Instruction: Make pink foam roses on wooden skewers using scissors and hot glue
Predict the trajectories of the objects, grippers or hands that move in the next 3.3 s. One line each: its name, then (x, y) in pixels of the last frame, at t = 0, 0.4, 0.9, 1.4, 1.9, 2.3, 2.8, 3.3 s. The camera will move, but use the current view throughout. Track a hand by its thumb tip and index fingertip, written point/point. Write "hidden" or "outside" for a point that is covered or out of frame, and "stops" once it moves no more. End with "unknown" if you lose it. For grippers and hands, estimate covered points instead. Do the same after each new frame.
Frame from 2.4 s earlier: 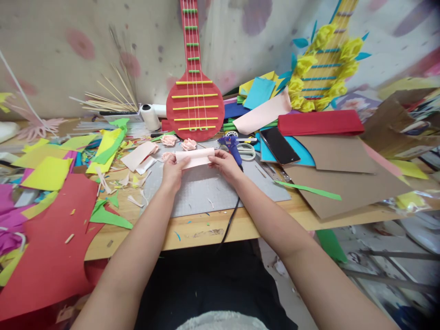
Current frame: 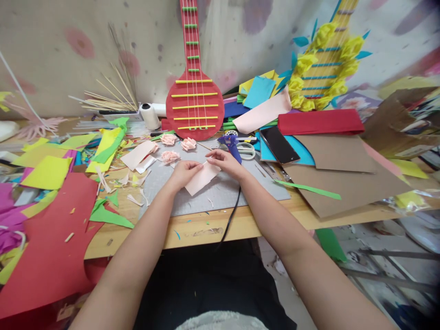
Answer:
right hand: (208, 161)/(207, 159) (205, 160)/(209, 163) (207, 159)/(212, 162) (217, 159)/(218, 156) (215, 162)/(215, 158) (215, 165)/(215, 163) (215, 159)/(211, 154) (210, 158)/(215, 156)

